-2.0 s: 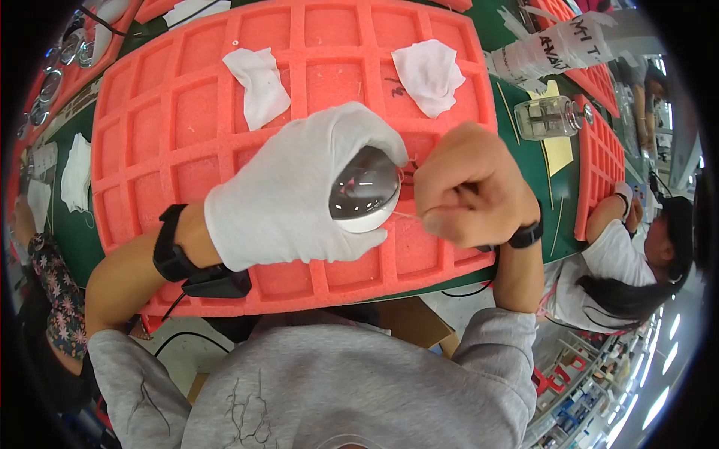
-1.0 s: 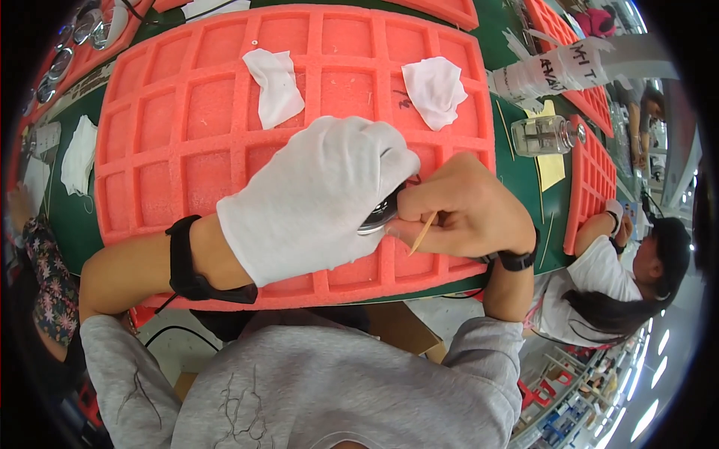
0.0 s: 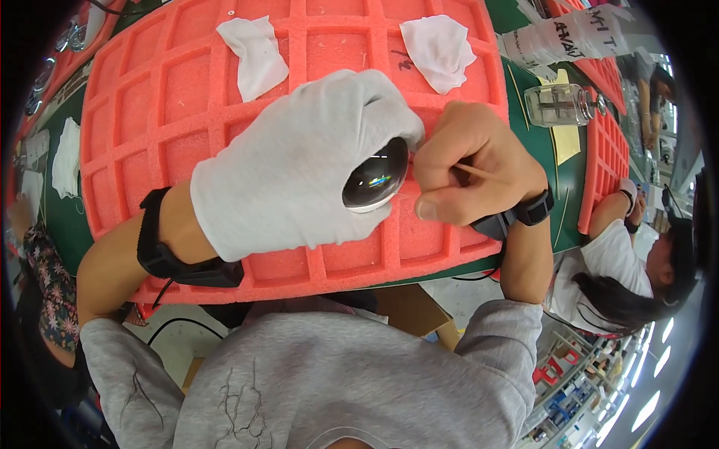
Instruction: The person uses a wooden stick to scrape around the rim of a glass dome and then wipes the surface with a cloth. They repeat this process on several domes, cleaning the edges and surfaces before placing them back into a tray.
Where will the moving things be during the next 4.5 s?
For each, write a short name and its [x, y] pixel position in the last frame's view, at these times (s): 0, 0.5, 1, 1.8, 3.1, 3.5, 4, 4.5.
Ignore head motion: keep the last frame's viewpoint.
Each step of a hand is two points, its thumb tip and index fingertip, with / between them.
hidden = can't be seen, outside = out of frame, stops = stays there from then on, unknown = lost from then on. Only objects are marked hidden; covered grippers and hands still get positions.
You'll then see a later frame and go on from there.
white shell with shiny glass dome: [374, 176] [385, 188] [387, 186] [384, 183] [379, 168] [367, 171] [368, 171] [379, 156]
thin wooden stick: [472, 171] [427, 239] [457, 212] [481, 185] [433, 261] [391, 253] [419, 209] outside
left hand: [376, 187]/[406, 149] [367, 201]/[404, 149] [374, 194]/[398, 151] [367, 195]/[396, 155] [364, 194]/[394, 141] [368, 194]/[398, 143] [379, 183]/[393, 115] [399, 177]/[398, 119]
right hand: [419, 218]/[467, 197] [394, 219]/[436, 193] [401, 209]/[439, 200] [410, 225]/[452, 210] [402, 205]/[414, 183] [402, 198]/[409, 179] [414, 193]/[421, 174] outside/[481, 77]

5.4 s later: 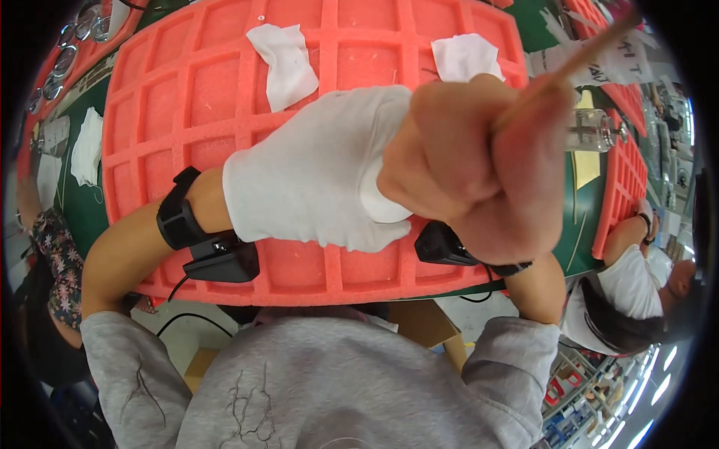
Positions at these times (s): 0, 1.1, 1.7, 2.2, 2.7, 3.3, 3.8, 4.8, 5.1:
white shell with shiny glass dome: [379, 193] [384, 189] [393, 186] [396, 185] [390, 183] [400, 180] [395, 188] [394, 186] [392, 172]
thin wooden stick: [545, 88] [606, 108] [601, 110] [580, 99] [580, 114] [580, 133] [518, 134] [434, 143] [418, 141]
left hand: [393, 205]/[403, 172] [402, 211]/[408, 170] [401, 213]/[413, 160] [398, 212]/[408, 163] [400, 206]/[410, 159] [408, 206]/[418, 155] [384, 223]/[429, 162] [397, 211]/[423, 133] [396, 219]/[420, 129]
right hand: [516, 16]/[476, 149] [592, 66]/[513, 159] [611, 103]/[521, 181] [599, 117]/[507, 189] unknown

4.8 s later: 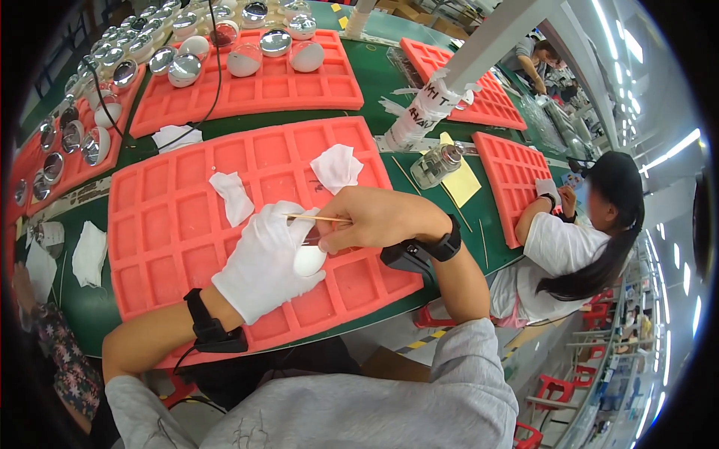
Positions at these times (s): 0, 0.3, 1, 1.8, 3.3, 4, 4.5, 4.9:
thin wooden stick: [320, 218] [314, 221] [312, 208] [328, 216] [349, 222] [358, 218] [359, 232] [332, 246]
left hand: [317, 267]/[315, 215] [317, 272]/[314, 214] [318, 262]/[309, 225] [320, 263]/[298, 217] [312, 257]/[314, 234] [308, 268]/[315, 228] [308, 255]/[317, 227] [312, 254]/[320, 224]
right hand: [323, 249]/[345, 243] [324, 240]/[334, 235] [328, 240]/[335, 238] [323, 241]/[333, 239] [340, 250]/[351, 247] [349, 247]/[360, 244] [350, 254]/[358, 251] [336, 263]/[350, 248]

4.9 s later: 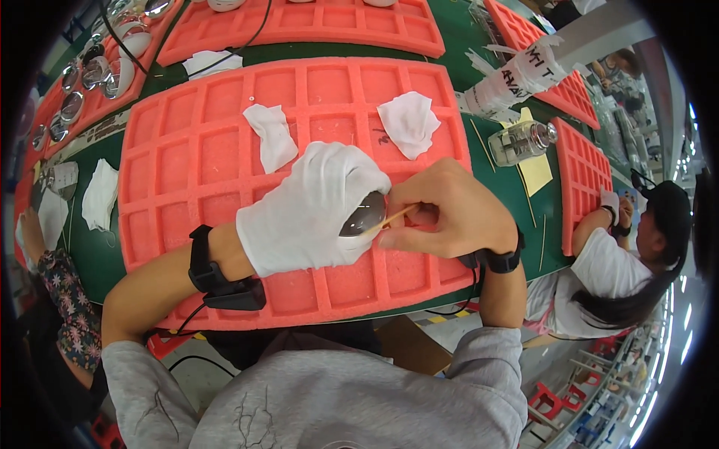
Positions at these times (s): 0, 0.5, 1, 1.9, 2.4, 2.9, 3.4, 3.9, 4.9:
white shell with shiny glass dome: [363, 218] [362, 228] [361, 219] [362, 224] [364, 228] [357, 228] [366, 228] [373, 229] [355, 225]
thin wooden stick: [391, 219] [395, 232] [421, 215] [423, 228] [390, 256] [403, 236] [442, 231] [398, 247] [408, 224]
left hand: [364, 223]/[382, 190] [364, 243]/[378, 198] [366, 245]/[374, 201] [366, 252]/[382, 199] [373, 245]/[388, 191] [313, 117]/[314, 99] [364, 252]/[385, 206] [378, 241]/[387, 193] [367, 248]/[375, 209]
right hand: [392, 240]/[412, 224] [375, 245]/[406, 231] [389, 243]/[424, 227] [400, 247]/[427, 235] [372, 255]/[403, 238] [389, 253]/[421, 238] [407, 256]/[446, 238] [377, 252]/[409, 234] [409, 235]/[426, 235]

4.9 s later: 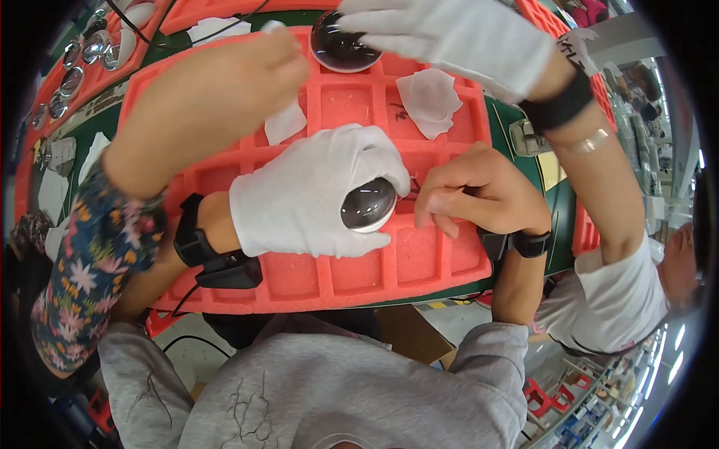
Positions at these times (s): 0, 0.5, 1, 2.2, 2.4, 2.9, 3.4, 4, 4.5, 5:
white shell with shiny glass dome: [368, 205] [367, 186] [380, 180] [363, 221] [366, 217] [372, 203] [365, 222] [368, 216] [374, 211] [378, 204]
thin wooden stick: [425, 208] [431, 196] [426, 179] [467, 91] [456, 70] [457, 56] [464, 112] [455, 119] [487, 97] [480, 84]
left hand: [379, 231]/[391, 190] [383, 229]/[388, 187] [376, 220]/[401, 161] [366, 226]/[364, 200] [365, 227]/[361, 204] [375, 220]/[368, 192] [370, 235]/[358, 211] [376, 239]/[374, 195] [371, 232]/[378, 190] [373, 232]/[382, 190]
right hand: [426, 221]/[443, 222] [423, 213]/[421, 206] [530, 119]/[473, 171] [471, 78]/[414, 181] [439, 104]/[395, 193] [470, 44]/[442, 135] [458, 63]/[431, 167] [469, 107]/[424, 193] [494, 86]/[443, 174] [493, 66]/[454, 154]

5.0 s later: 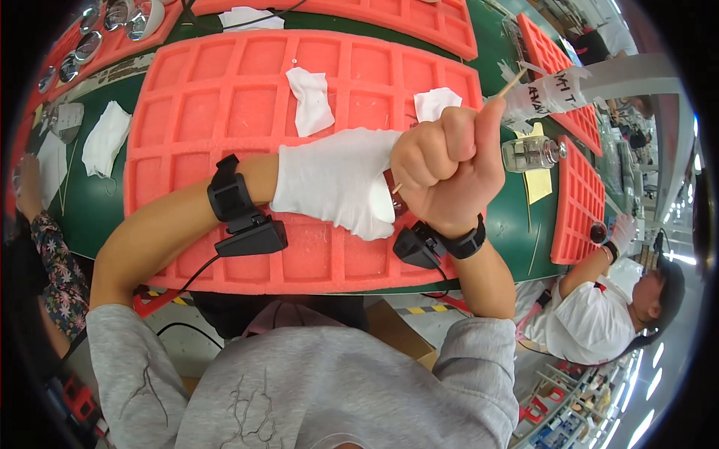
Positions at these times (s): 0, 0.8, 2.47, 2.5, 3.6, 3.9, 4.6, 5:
thin wooden stick: [490, 103] [478, 144] [402, 181] [400, 181] [409, 181] [403, 185] [480, 163] [473, 132]
left hand: [381, 221]/[390, 184] [381, 218]/[390, 180] [376, 219]/[402, 150] [375, 217]/[402, 147] [383, 201]/[393, 165] [381, 204]/[393, 165] [375, 218]/[405, 180] [388, 188]/[409, 165]
right hand: [502, 90]/[462, 157] [491, 134]/[441, 190] [391, 216]/[411, 208] [393, 217]/[411, 209] [412, 213]/[421, 204] [411, 212]/[426, 211] [463, 180]/[430, 205] [468, 145]/[425, 187]

